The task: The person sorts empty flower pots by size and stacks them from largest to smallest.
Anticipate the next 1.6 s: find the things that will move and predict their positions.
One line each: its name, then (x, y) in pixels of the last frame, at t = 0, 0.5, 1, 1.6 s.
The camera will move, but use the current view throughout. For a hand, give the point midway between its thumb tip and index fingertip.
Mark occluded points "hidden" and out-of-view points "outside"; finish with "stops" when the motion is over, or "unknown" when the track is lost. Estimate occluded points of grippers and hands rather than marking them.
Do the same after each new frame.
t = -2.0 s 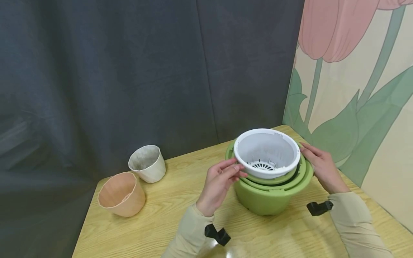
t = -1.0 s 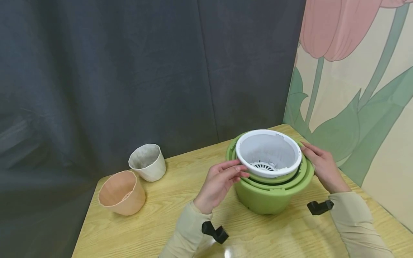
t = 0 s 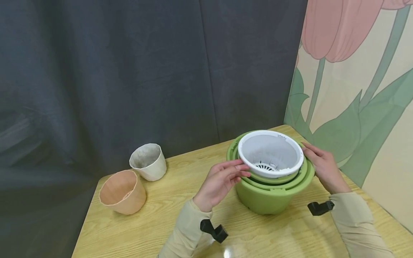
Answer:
left hand: (247, 165) (247, 165) (247, 165) (235, 162)

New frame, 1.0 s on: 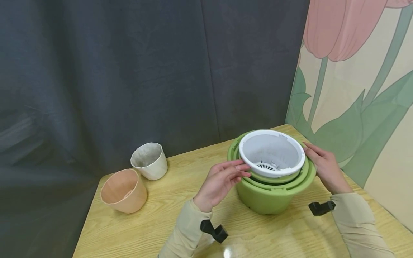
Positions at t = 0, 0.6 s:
left hand: (247, 164) (236, 161)

